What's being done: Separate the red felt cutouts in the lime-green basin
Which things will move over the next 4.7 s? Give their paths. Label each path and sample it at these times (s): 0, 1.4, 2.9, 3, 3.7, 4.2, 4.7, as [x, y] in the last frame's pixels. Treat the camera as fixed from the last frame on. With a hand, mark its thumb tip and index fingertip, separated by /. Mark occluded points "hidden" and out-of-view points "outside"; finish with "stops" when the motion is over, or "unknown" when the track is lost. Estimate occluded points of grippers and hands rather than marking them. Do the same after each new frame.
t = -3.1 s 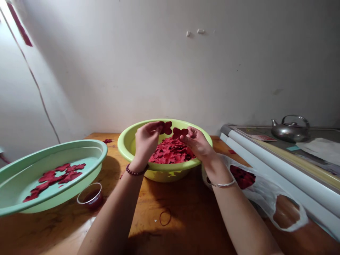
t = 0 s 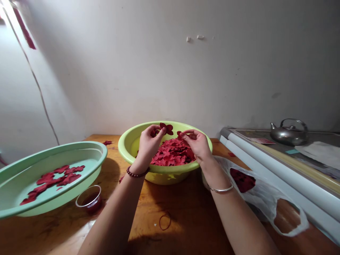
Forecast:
stack of red felt flower cutouts: [166, 129] [168, 133] hidden [177, 134] [175, 132] [161, 128] [171, 130]
right hand: [179, 133]/[183, 132] [181, 132]/[179, 127] [188, 129]/[188, 126] [187, 128]/[184, 125] [179, 137]/[182, 133] [181, 134]/[187, 133] [182, 132]/[181, 132]

